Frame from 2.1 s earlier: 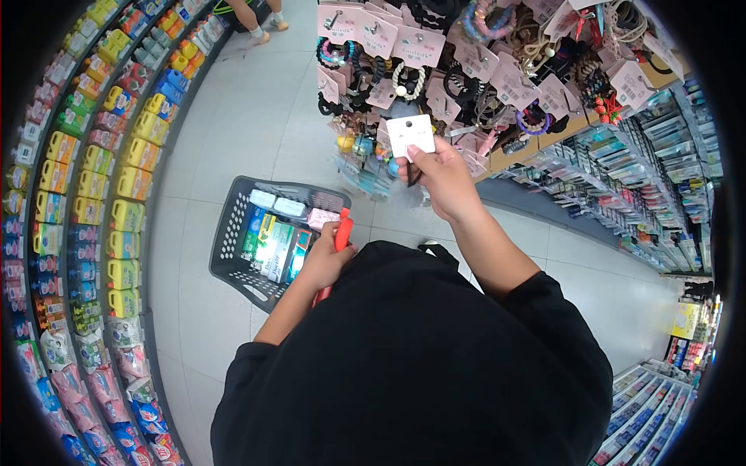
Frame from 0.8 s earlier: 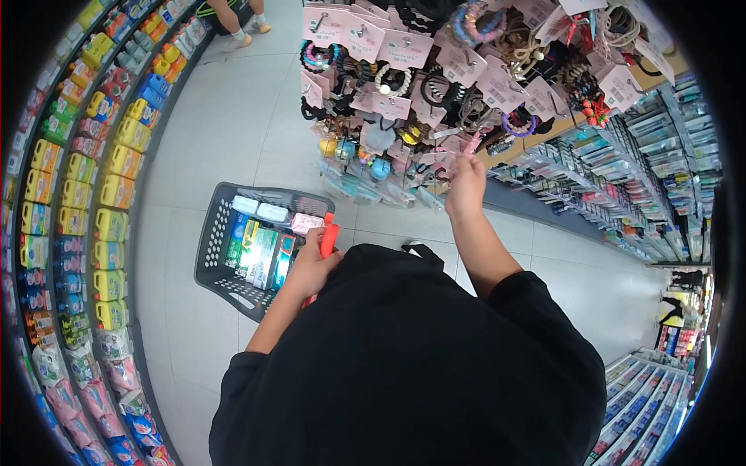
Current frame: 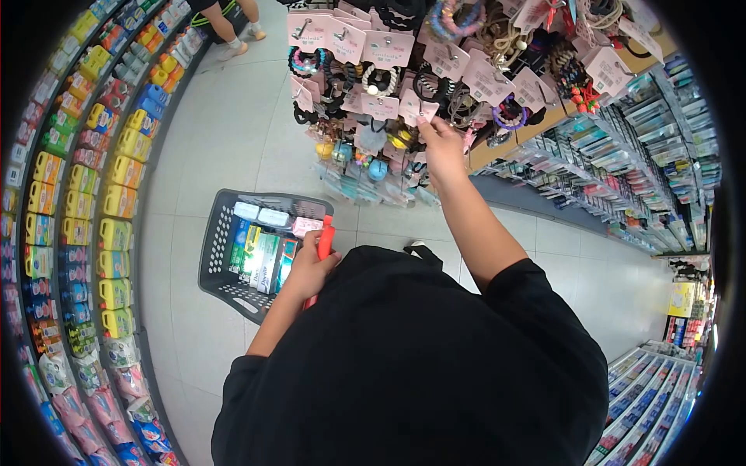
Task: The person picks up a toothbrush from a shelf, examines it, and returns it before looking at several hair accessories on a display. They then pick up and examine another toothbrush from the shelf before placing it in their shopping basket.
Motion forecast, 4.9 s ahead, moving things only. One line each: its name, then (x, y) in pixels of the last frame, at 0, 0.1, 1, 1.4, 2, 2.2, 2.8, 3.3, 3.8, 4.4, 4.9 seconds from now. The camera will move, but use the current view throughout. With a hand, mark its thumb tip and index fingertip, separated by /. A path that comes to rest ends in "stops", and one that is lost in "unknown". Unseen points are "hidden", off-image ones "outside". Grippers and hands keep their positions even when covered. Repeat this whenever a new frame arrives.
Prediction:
grey shopping basket with red handle: (265, 253) (262, 253) (263, 252) (263, 254) (265, 253) (266, 253) (278, 257) (291, 264) (253, 249) stops
brown hair tie with yellow bow on card: (411, 122) (415, 133) (491, 191) (419, 157) (414, 134) (412, 126) stops
grey and black spiral hair ties on card: hidden hidden hidden hidden hidden hidden hidden (513, 165) (534, 209) (551, 235) (518, 180)
left hand: (337, 255)/(324, 233) (337, 255)/(324, 234) (337, 254)/(324, 234) (339, 254)/(325, 233) (339, 254)/(326, 234) (338, 254)/(325, 235) (342, 252)/(326, 230) (348, 251)/(322, 230) (444, 240)/(433, 219) (495, 257)/(489, 249) (487, 256)/(481, 226)
right hand: (419, 118)/(415, 116) (423, 123)/(415, 122) (479, 156)/(485, 176) (429, 139)/(416, 137) (419, 122)/(412, 129) (434, 134)/(433, 130) (516, 132)/(512, 124) (522, 154)/(517, 149) (546, 186)/(533, 185) (549, 202)/(542, 222) (530, 168)/(522, 167)

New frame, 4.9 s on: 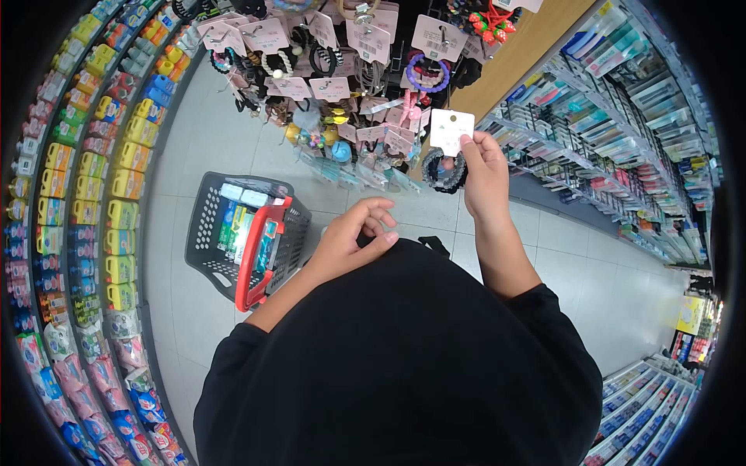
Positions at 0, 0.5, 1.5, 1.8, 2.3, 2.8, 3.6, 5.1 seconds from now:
grey and black spiral hair ties on card: (448, 150) (442, 128) (431, 108) (431, 108) (431, 108) (431, 108) (431, 108) hidden
small black scrunchie on pink card: (241, 94) (241, 94) (240, 95) (230, 103) (234, 108) (219, 119) (266, 181) (278, 156)
left hand: (394, 239)/(390, 204) (381, 241)/(377, 220) (257, 99)/(230, 89) (243, 104)/(223, 104) (224, 104)/(230, 99) (210, 113)/(216, 106) (259, 157)/(278, 160) (270, 147)/(279, 145)
right hand: (463, 135)/(455, 135) (456, 116)/(449, 117) (375, 185)/(378, 185) (368, 190)/(371, 190) (363, 196)/(361, 199) (359, 201)/(357, 206) (286, 200)/(283, 187) (319, 157)/(312, 154)

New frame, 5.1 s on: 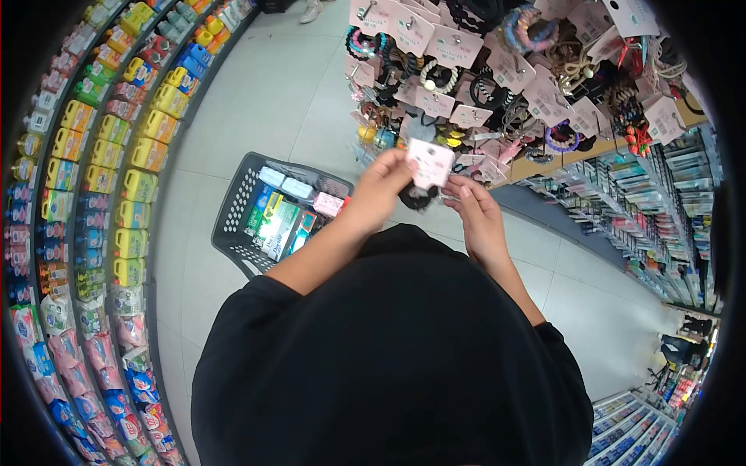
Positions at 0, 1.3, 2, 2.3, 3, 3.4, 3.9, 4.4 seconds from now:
small black scrunchie on pink card: (425, 175) (344, 104) (349, 97) (354, 94) (358, 82) stops
grey pom-pom hair tie on card: (427, 118) (427, 118) (427, 118) (427, 118) (430, 117) (427, 136) (369, 132) (425, 140)
left hand: (413, 161)/(419, 161) (330, 91)/(335, 90) (336, 82)/(342, 84) (343, 82)/(346, 85) (424, 110)/(419, 103) (423, 113)/(425, 118) (389, 98)/(395, 94) (409, 110)/(414, 118)
right hand: (463, 186)/(449, 179) (463, 211)/(450, 213) (464, 218)/(453, 220) stops

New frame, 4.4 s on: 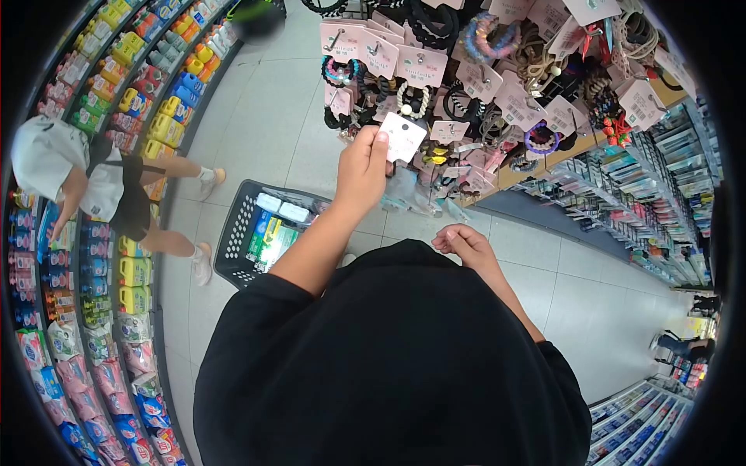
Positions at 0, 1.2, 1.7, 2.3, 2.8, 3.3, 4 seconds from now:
grey pom-pom hair tie on card: (401, 161) (405, 140) stops
brown and black spiral hair ties with smiley charm on card: (375, 70) (375, 70) (375, 71) (370, 80) (406, 150) (405, 146) (371, 79)
left hand: (384, 133)/(391, 140) (378, 85)/(353, 61) (401, 80)/(356, 57) (395, 94)/(366, 61) (355, 118)/(451, 128) (382, 138)/(432, 120) (399, 86)/(354, 64)

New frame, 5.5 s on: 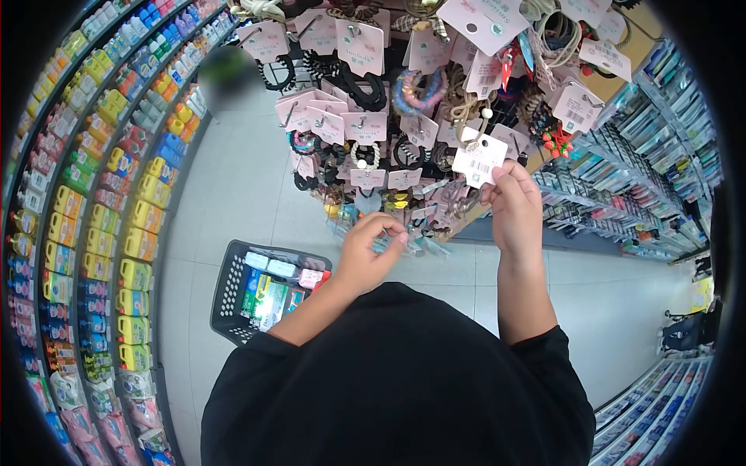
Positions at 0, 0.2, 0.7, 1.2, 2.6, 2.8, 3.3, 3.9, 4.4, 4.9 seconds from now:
thin brown hair ties with beads on card: (476, 175) (470, 206) (437, 238) (491, 251) (467, 178) (461, 174) (454, 161) stops
purple, pink and black braided hair ties on card: (501, 154) (501, 154) (501, 154) (501, 154) (501, 154) (501, 154) (497, 155) (503, 181) (519, 199) (557, 244)
left hand: (403, 238)/(401, 231) (404, 236)/(403, 230) (429, 268)/(428, 252) (421, 280)/(419, 271) (416, 272)/(413, 271) (418, 273)/(414, 272) unknown
right hand: (497, 171)/(491, 177) (491, 196)/(489, 204) (460, 230)/(449, 230) (488, 224)/(488, 235) (486, 165)/(475, 169) (478, 160)/(468, 163) (512, 157)/(518, 151) (526, 169)/(518, 166) (542, 186)/(532, 180) (543, 212)/(543, 227)

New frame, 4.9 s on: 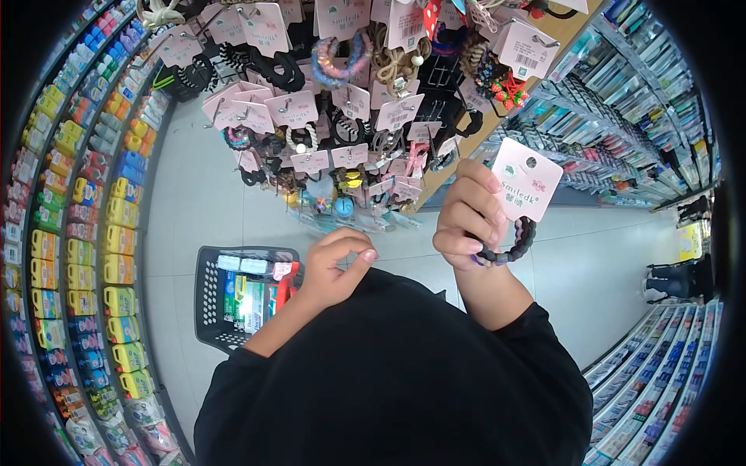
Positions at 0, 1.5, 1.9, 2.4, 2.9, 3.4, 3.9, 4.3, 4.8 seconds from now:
purple, pink and black braided hair ties on card: (516, 207) (452, 138) (452, 129) stops
black knotted scrunchie on pink card: (470, 120) (470, 120) (470, 120) (485, 116) (493, 144) (494, 140) (492, 145) (506, 152) (535, 182)
right hand: (499, 170)/(501, 188) (475, 122)/(467, 125) (492, 121)/(490, 120) (490, 106)/(488, 100) (520, 119)/(510, 117) (518, 120)/(511, 114) (517, 119)/(509, 116) (528, 121)/(518, 121) (547, 153)/(534, 143)

